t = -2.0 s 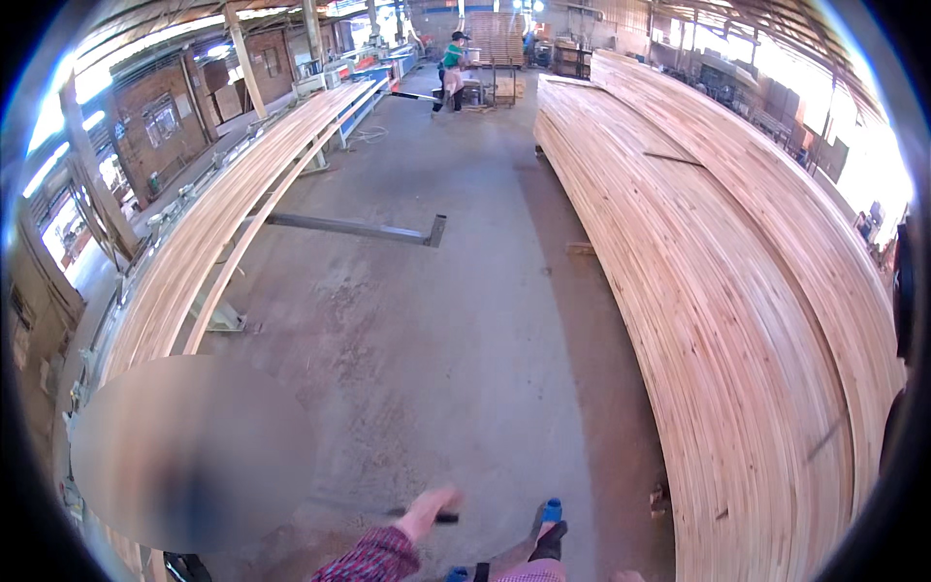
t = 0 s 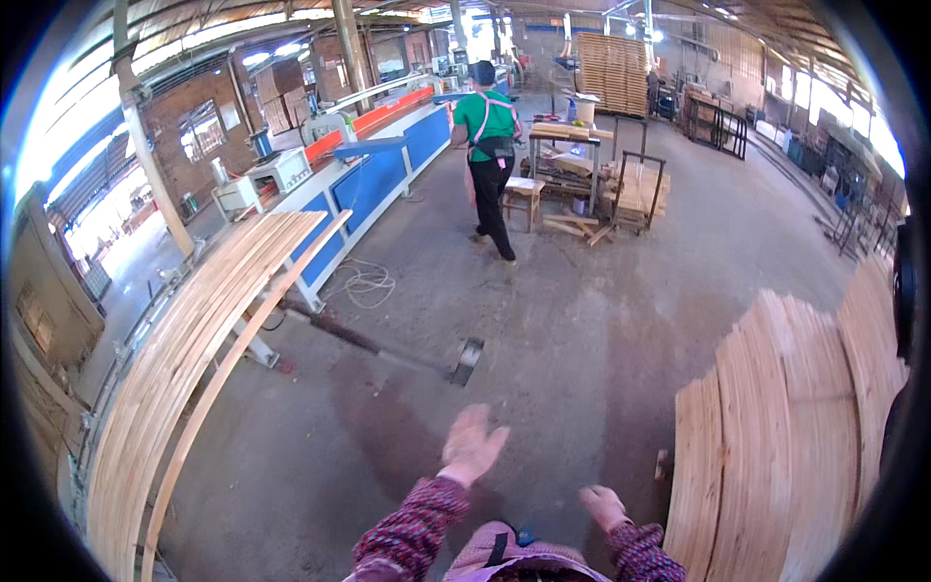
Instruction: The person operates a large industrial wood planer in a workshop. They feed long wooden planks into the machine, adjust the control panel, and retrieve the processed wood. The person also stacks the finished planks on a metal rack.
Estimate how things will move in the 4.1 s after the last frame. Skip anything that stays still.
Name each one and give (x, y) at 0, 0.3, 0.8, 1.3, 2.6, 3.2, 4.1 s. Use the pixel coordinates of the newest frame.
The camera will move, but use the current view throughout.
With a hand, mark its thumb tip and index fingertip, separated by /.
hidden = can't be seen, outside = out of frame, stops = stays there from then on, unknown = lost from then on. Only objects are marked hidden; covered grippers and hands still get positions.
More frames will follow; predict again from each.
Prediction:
left hand: (509, 429)/(493, 408) (455, 398)/(441, 385) (485, 291)/(481, 294) (462, 265)/(460, 271) (451, 198)/(452, 206) (431, 183)/(433, 189) (429, 181)/(430, 188)
right hand: (587, 497)/(589, 498) (556, 357)/(558, 361) (598, 337)/(599, 343) (512, 204)/(515, 210) (478, 168)/(479, 170) (458, 174)/(464, 179) (453, 167)/(456, 172)

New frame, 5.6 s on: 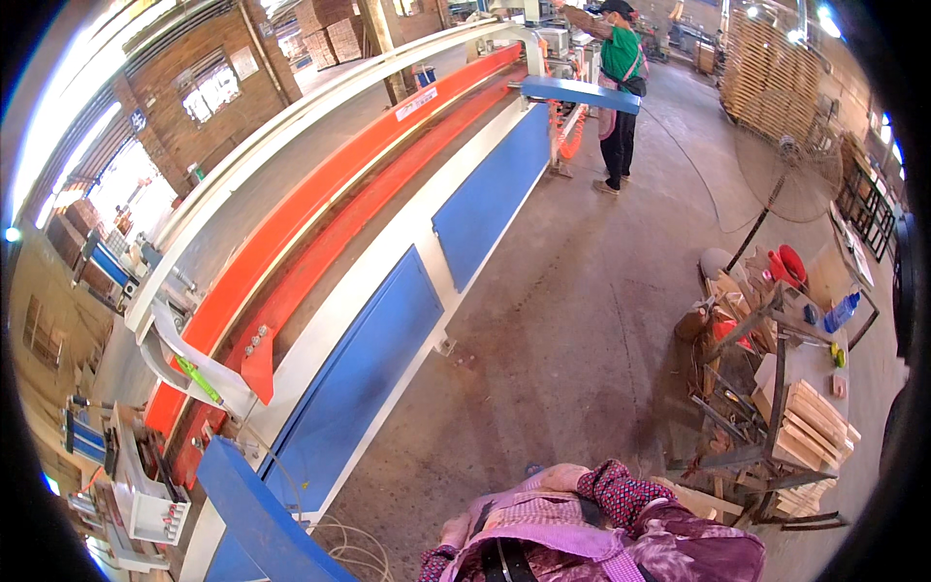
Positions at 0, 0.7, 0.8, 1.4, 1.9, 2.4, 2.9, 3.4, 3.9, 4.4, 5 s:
left hand: (469, 514)/(466, 521) (467, 522)/(467, 525) (466, 520)/(467, 524) (468, 514)/(464, 523) (468, 516)/(463, 524) (468, 514)/(464, 522) (471, 518)/(470, 520) (482, 493)/(478, 495) (479, 406)/(474, 410) (465, 214)/(456, 201) (466, 145)/(454, 134)
right hand: (542, 484)/(546, 481) (543, 485)/(548, 482) (543, 485)/(547, 483) (538, 487)/(543, 485) (535, 492)/(545, 487) (538, 491)/(544, 485) (541, 486)/(542, 485) (560, 452)/(564, 455) (571, 401)/(571, 401) (564, 308)/(564, 314) (553, 192)/(550, 192)

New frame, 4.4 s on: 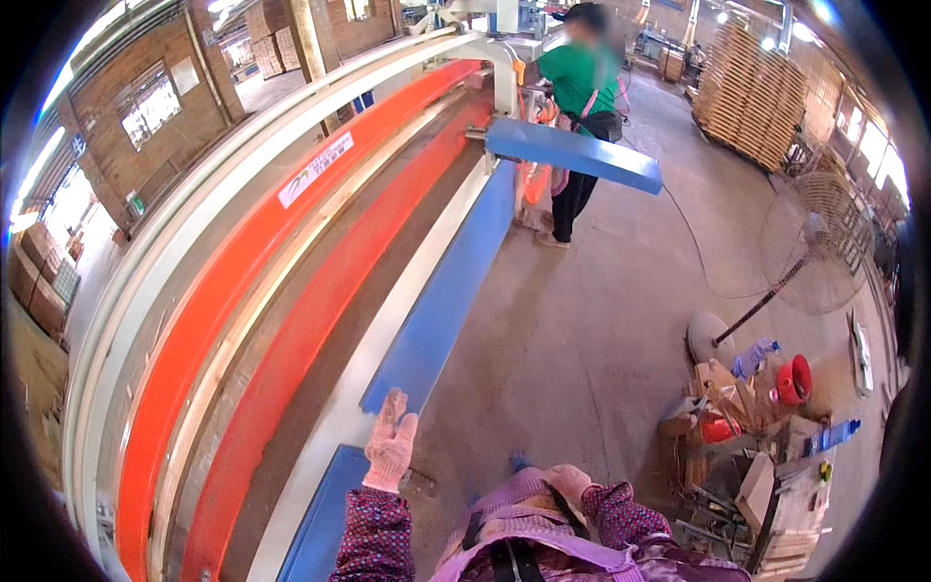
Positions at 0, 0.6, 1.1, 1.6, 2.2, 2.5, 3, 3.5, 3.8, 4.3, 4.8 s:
long pale wooden plank: (230, 342) (230, 342) (230, 342) (354, 170) (337, 247) (366, 180) (396, 112) hidden hidden hidden hidden
long tapered broken wood piece: hidden hidden (433, 100) (433, 100) (456, 119) (446, 120) (441, 128) (441, 136) hidden hidden hidden
left hand: (400, 428)/(383, 402) (391, 266)/(372, 245) (376, 181)/(358, 168) (373, 190)/(350, 189) (367, 244)/(339, 242) (402, 194)/(376, 190) (428, 152)/(408, 141) (429, 140)/(407, 137) (423, 138)/(404, 139) (413, 182)/(392, 192) (444, 221)/(420, 238)
right hand: (536, 480)/(535, 478) (521, 319)/(516, 316) (488, 173)/(483, 179) (465, 133)/(458, 141) (462, 107)/(452, 114) (446, 113)/(440, 118) (441, 114)/(439, 117) (439, 110)/(437, 116) (434, 110)/(431, 114) (437, 131)/(435, 129) (429, 103)/(427, 102)

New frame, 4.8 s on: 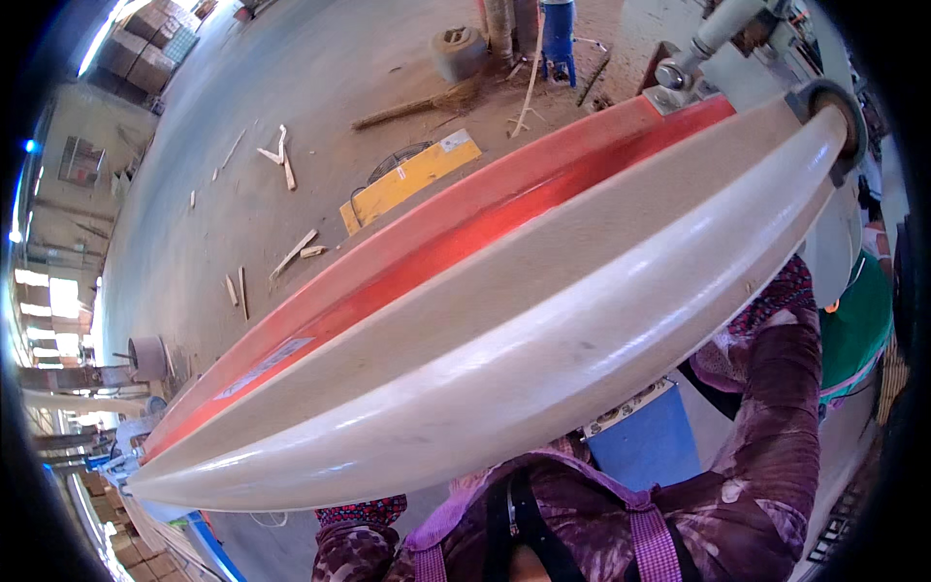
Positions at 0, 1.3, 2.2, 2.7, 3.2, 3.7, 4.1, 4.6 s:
long pale wooden plank: hidden (276, 451) (268, 486) (268, 486) (284, 421) (297, 371) (359, 268) (359, 268)
long tapered broken wood piece: hidden (556, 284) (456, 453) hidden hidden hidden hidden hidden
short splintered wood piece: hidden (434, 350) (501, 361) (43, 384) hidden hidden hidden hidden
left hand: (437, 483)/(412, 467) (435, 352)/(432, 326) (501, 379)/(492, 350) (160, 388)/(120, 373) unknown
right hand: (632, 194)/(636, 178) (593, 279)/(604, 261) (580, 474)/(607, 459) unknown

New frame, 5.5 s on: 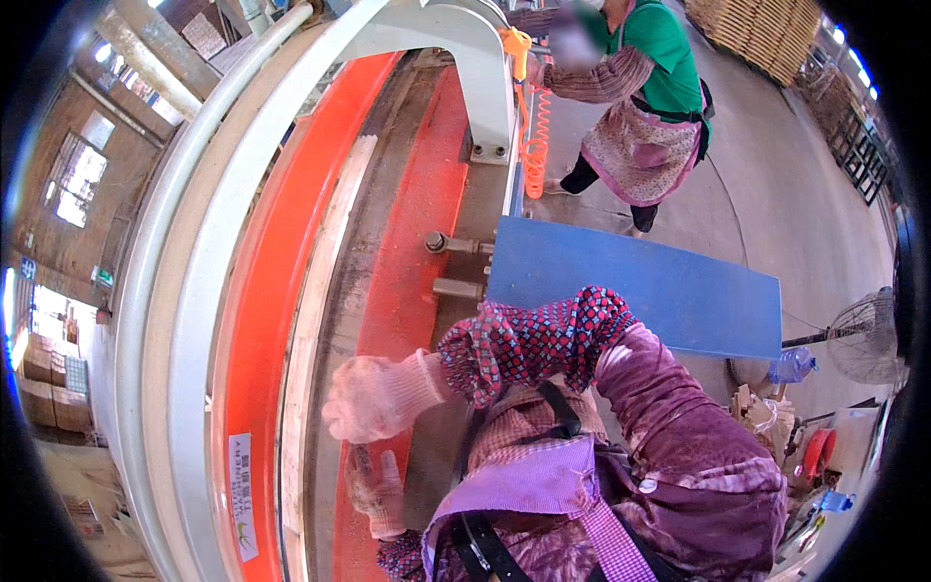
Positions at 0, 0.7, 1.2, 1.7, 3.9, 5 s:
left hand: (385, 458)/(356, 442) (385, 456)/(362, 443) (478, 447)/(468, 445) (551, 483)/(541, 484) (656, 511)/(642, 520) (645, 501)/(631, 506)
right hand: (357, 435)/(355, 423) (377, 454)/(379, 443) (483, 445)/(474, 438) (552, 500)/(545, 496) (649, 532)/(643, 528) (642, 524)/(634, 517)

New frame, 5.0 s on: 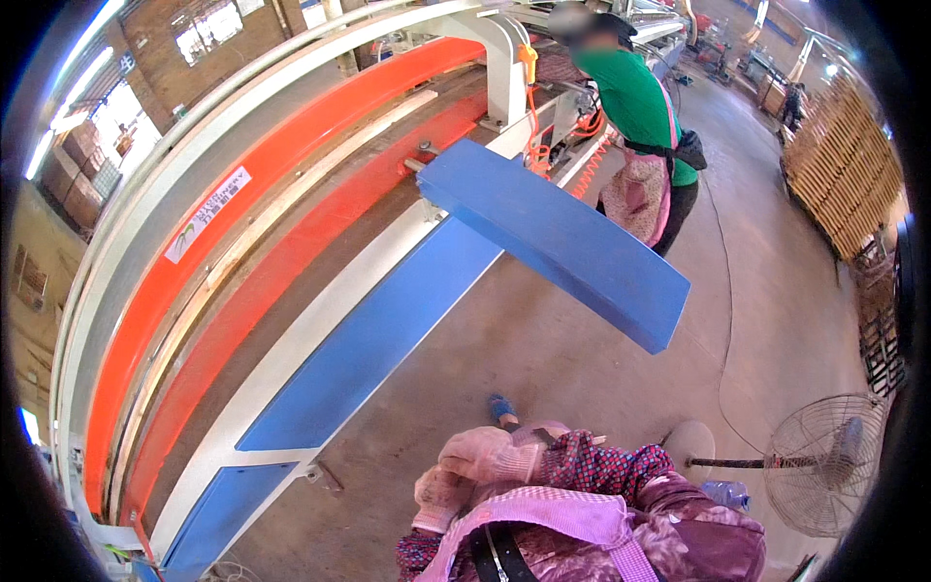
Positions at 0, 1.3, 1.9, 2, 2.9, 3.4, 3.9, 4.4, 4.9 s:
long pale wooden plank: (218, 274) (218, 274) (218, 274) (218, 274) (235, 272) (284, 212) (319, 181) (307, 210) (314, 200)
left hand: (474, 471)/(460, 470) (489, 420)/(478, 417) (435, 370)/(428, 364) (410, 363)/(404, 354) (226, 300)/(211, 287) (304, 213)/(287, 206) (375, 154)/(360, 137) (288, 235)/(274, 218) (301, 222)/(287, 206)
right hand: (448, 467)/(448, 463) (458, 405)/(456, 404) (434, 355)/(429, 354) (417, 351)/(414, 350) (337, 338)/(343, 339) (354, 311)/(363, 319) (386, 307)/(388, 313) stops

